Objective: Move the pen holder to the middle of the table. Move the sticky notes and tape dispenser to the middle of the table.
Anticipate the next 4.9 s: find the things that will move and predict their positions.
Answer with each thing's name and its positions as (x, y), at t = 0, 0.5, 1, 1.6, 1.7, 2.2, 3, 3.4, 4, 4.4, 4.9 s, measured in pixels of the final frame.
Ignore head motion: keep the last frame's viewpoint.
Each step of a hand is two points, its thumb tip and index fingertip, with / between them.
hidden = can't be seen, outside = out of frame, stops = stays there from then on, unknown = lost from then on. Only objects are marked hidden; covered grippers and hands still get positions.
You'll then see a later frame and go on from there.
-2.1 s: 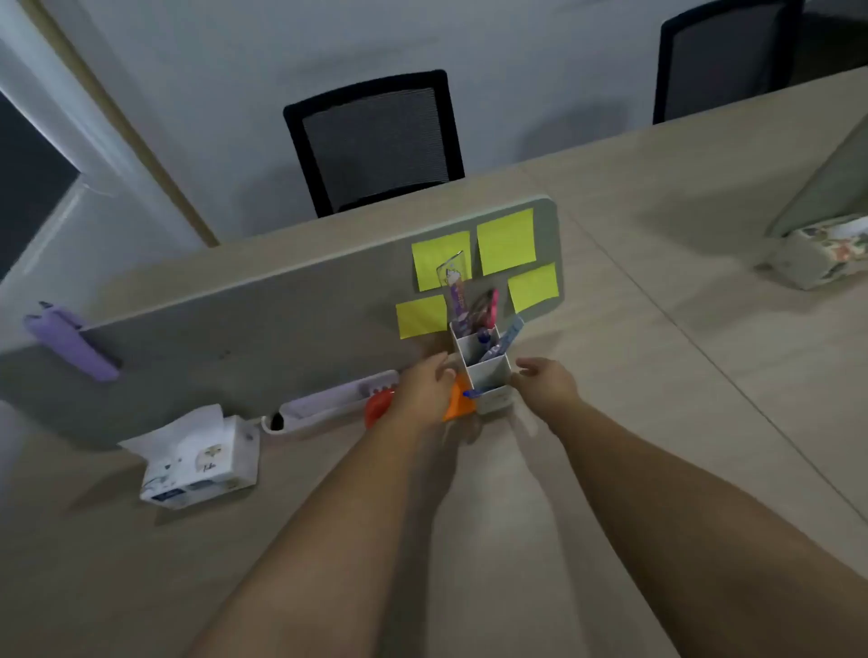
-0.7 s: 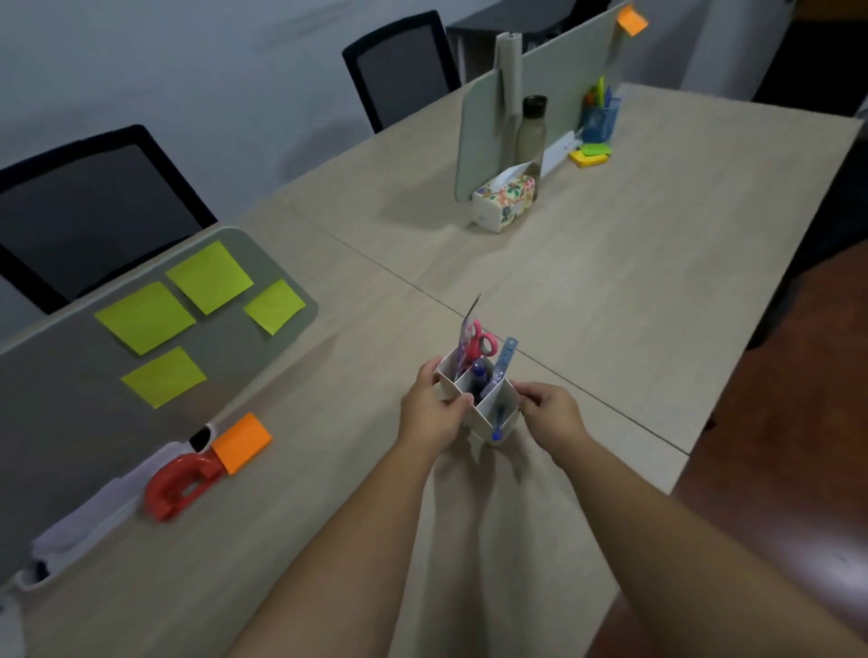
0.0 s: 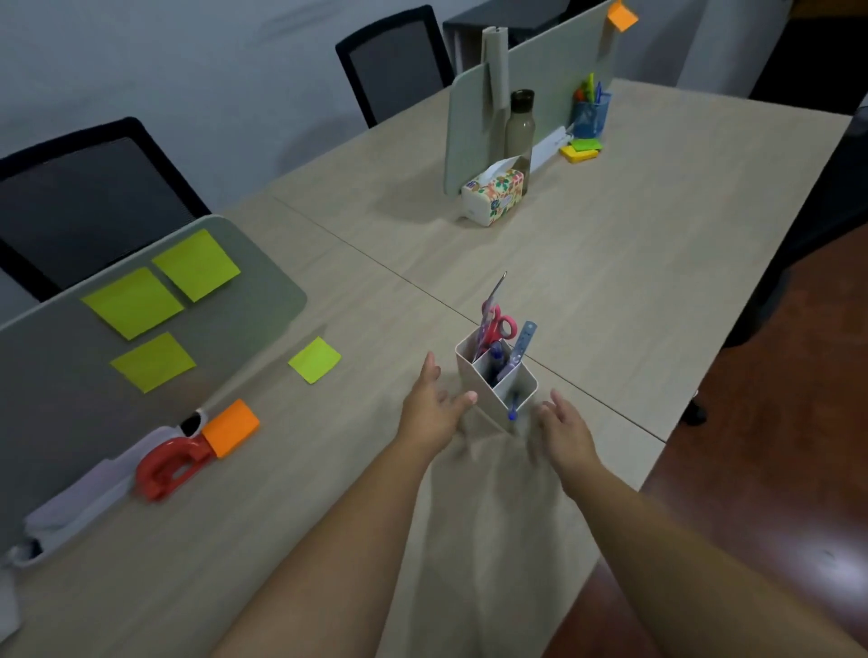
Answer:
orange sticky note pad: (231, 427) (231, 427) (231, 427) (227, 426) (232, 428) (313, 434) (486, 445) stops
red tape dispenser: (172, 465) (172, 465) (172, 465) (172, 465) (172, 465) (172, 465) (172, 465) (172, 465) (172, 465) (172, 465) (190, 466)
left hand: (473, 397)/(430, 354) (303, 493)/(272, 464) (223, 470)/(200, 460) (225, 455)/(217, 451) (229, 457)/(222, 454) (309, 464)/(308, 457) (476, 461)/(475, 474) (460, 467)/(461, 485) (220, 522)/(225, 522) (145, 512)/(151, 507) (170, 490)/(161, 488)
right hand: (541, 407)/(547, 394) (378, 474)/(372, 468) (269, 442)/(276, 433) (246, 421)/(258, 418) (252, 425)/(260, 419) (338, 439)/(339, 427) (513, 448)/(515, 440) (510, 458)/(508, 446) (312, 474)/(302, 472) (219, 465)/(223, 454) (196, 469)/(199, 449)

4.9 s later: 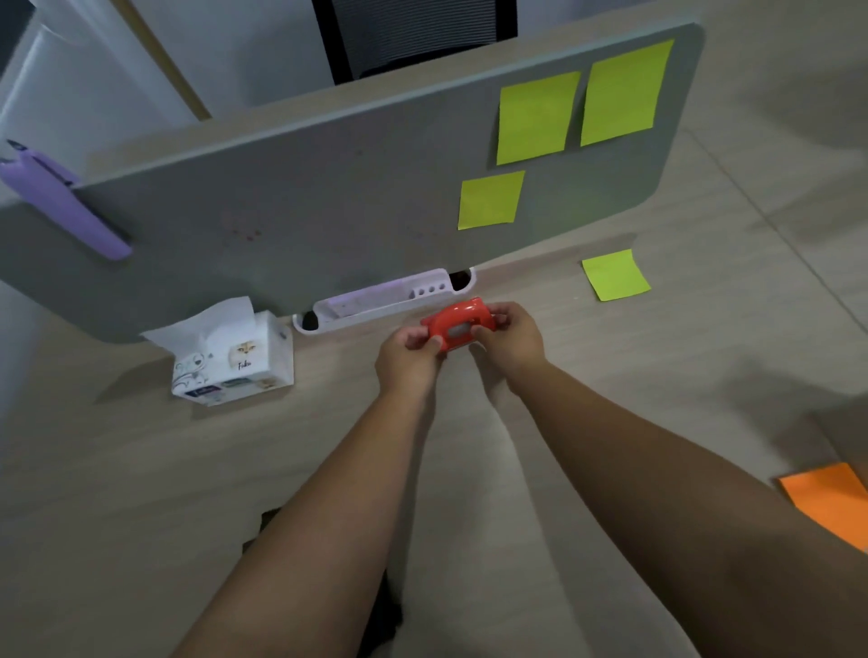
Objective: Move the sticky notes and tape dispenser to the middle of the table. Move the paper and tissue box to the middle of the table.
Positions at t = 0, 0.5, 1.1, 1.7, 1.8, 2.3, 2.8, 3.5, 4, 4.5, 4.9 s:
red tape dispenser: (458, 323) (627, 371) (762, 426) stops
white paper: (366, 300) (366, 300) (366, 300) (366, 300) (366, 300) (366, 300) (384, 294) (813, 541) (840, 553) (848, 565) (848, 565)
left hand: (445, 339)/(438, 333) (619, 383)/(606, 382) (758, 449)/(754, 444) (555, 406)/(543, 396) (489, 401)/(479, 390) (327, 342)/(320, 323) (359, 308)/(360, 305) (749, 538)/(726, 529) (767, 548)/(751, 540) (470, 441)/(461, 450) (241, 394)/(214, 387)
right hand: (473, 333)/(481, 313) (678, 376)/(667, 355) (830, 459)/(824, 432) (633, 395)/(615, 358) (572, 384)/(558, 352) (414, 310)/(413, 290) (420, 290)/(419, 289) (867, 543)/(850, 514) outside/(862, 523) (622, 489)/(603, 489) (332, 354)/(306, 353)

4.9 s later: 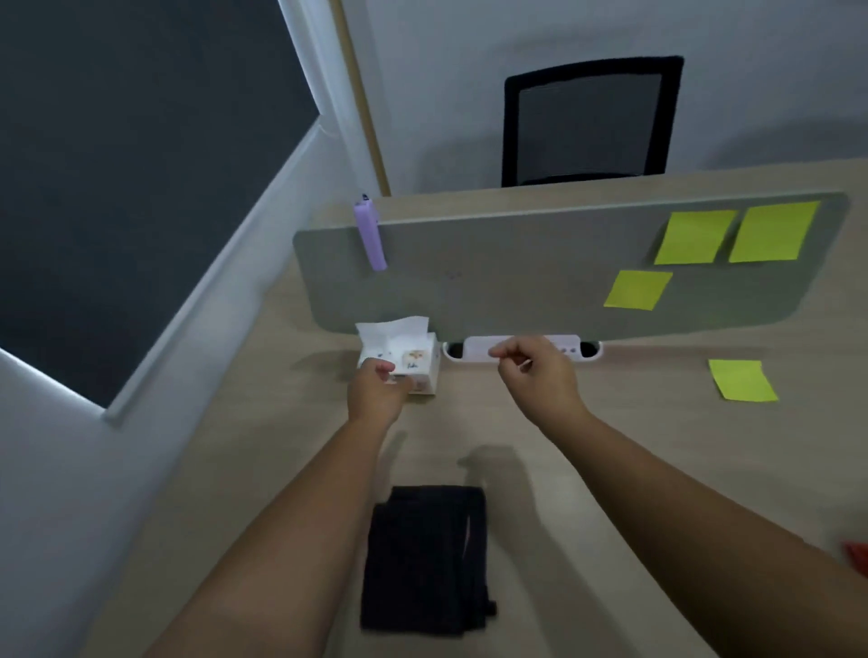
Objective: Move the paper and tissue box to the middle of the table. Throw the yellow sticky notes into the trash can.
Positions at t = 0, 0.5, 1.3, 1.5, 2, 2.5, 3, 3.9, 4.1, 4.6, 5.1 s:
white tissue box: (401, 361) (405, 362) (409, 374) (421, 383) (569, 437) (797, 516) (840, 556) (831, 551) stops
purple stapler: (370, 233) (370, 233) (370, 206) (390, 194) (668, 411) (806, 632) (782, 626) outside stops
left hand: (414, 382)/(396, 371) (381, 384)/(375, 332) (386, 398)/(379, 351) (395, 411)/(392, 354) (557, 474)/(537, 401) (770, 557)/(741, 465) (812, 606)/(766, 503) (666, 457)/(635, 398) (645, 391)/(619, 358) (634, 301)/(630, 308) (628, 295)/(627, 301)
right hand: (507, 363)/(491, 356) (398, 246)/(391, 228) (347, 210)/(362, 188) (364, 201)/(380, 169) (645, 401)/(670, 386) (807, 628)/outside (816, 640)/(850, 638) (862, 481)/(835, 462) (813, 412)/(792, 403) (733, 379)/(773, 372) (721, 387)/(769, 373)

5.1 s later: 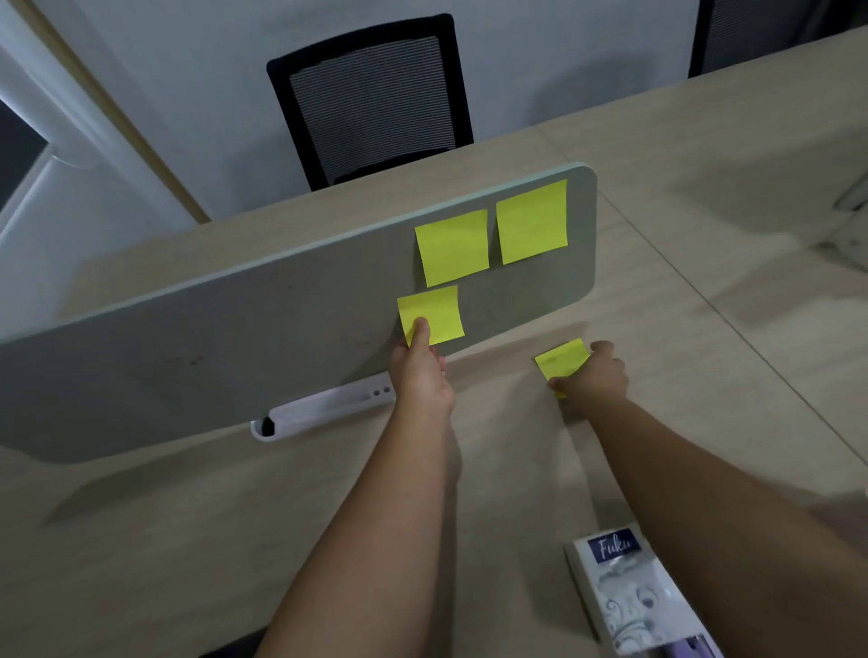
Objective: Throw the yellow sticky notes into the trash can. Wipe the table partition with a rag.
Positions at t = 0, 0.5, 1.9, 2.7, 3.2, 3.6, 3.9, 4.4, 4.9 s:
yellow sticky note: (563, 361) (571, 328) (294, 535) outside outside outside outside outside hidden
yellow sticky note: (430, 315) (450, 325) outside outside outside outside outside outside hidden
yellow sticky note: (453, 247) (453, 247) outside outside outside outside outside outside hidden
yellow sticky note: (532, 221) (532, 221) (266, 518) outside outside outside outside outside hidden
dark rag: (239, 647) (239, 647) (239, 647) (239, 647) (239, 647) (239, 647) (239, 647) (239, 647) outside
left hand: (425, 319)/(425, 327) (441, 334)/(440, 338) outside outside outside unknown
right hand: (551, 383)/(592, 353) (564, 336)/(566, 334) (284, 598)/(295, 495) outside outside outside outside outside outside

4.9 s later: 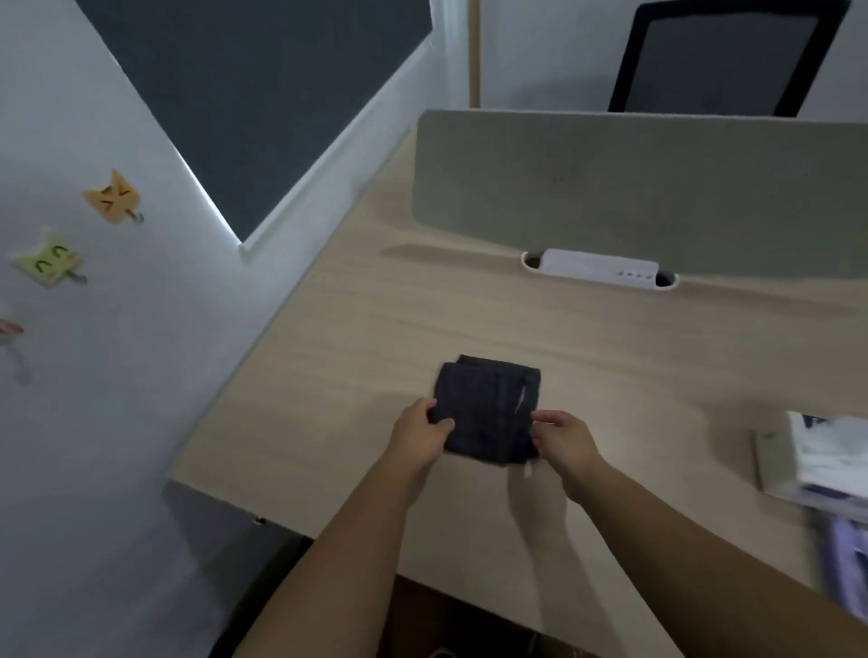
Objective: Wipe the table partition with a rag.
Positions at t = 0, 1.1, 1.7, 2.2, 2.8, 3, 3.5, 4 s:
dark rag: (487, 410) (518, 323) (564, 195) (547, 264) (609, 258) (668, 219) (669, 275) (644, 260)
left hand: (451, 421)/(439, 404) (500, 289)/(496, 283) (528, 181)/(519, 165) (497, 147)/(498, 133) (579, 123)/(581, 98) (597, 139)/(596, 107) (609, 139)/(609, 111) (616, 131)/(611, 112)
right hand: (535, 432)/(529, 422) (549, 308)/(570, 287) (586, 154)/(590, 125) (535, 235)/(523, 235) (599, 233)/(583, 205) (662, 194)/(649, 157) (686, 250)/(656, 225) (661, 232)/(652, 213)

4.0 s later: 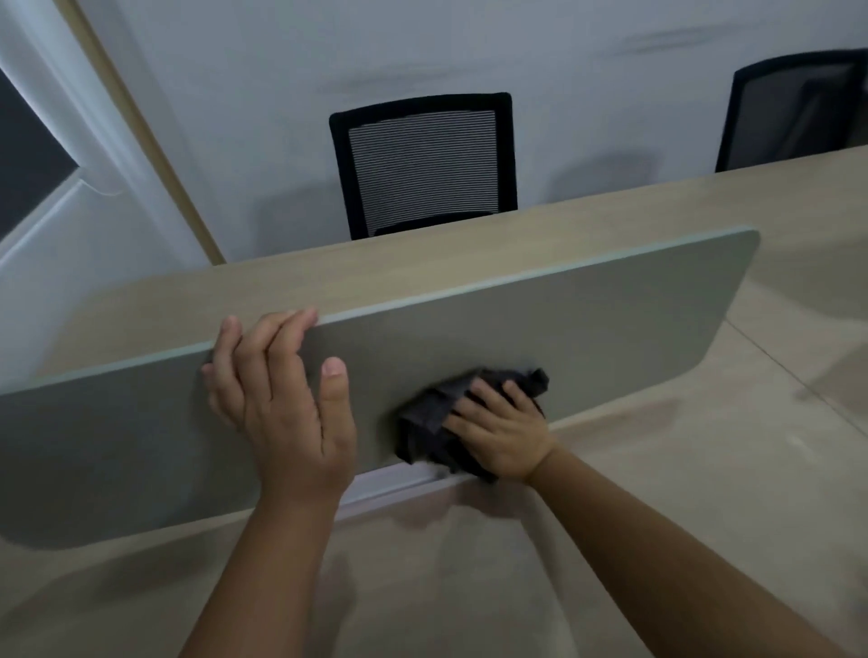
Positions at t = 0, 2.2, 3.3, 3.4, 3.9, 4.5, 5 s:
dark rag: (461, 421) (483, 329) (194, 402) (179, 446) (64, 423) (223, 497) (259, 512)
left hand: (320, 357)/(303, 316) (348, 349)/(315, 304) (8, 453)/outside outside outside (125, 581)/(135, 563) (234, 519)/(240, 496)
right hand: (466, 414)/(442, 390) (477, 300)/(525, 253) (190, 419)/(116, 388) (190, 473)/(118, 454) (70, 436)/outside (223, 528)/(232, 516) (267, 512)/(240, 503)

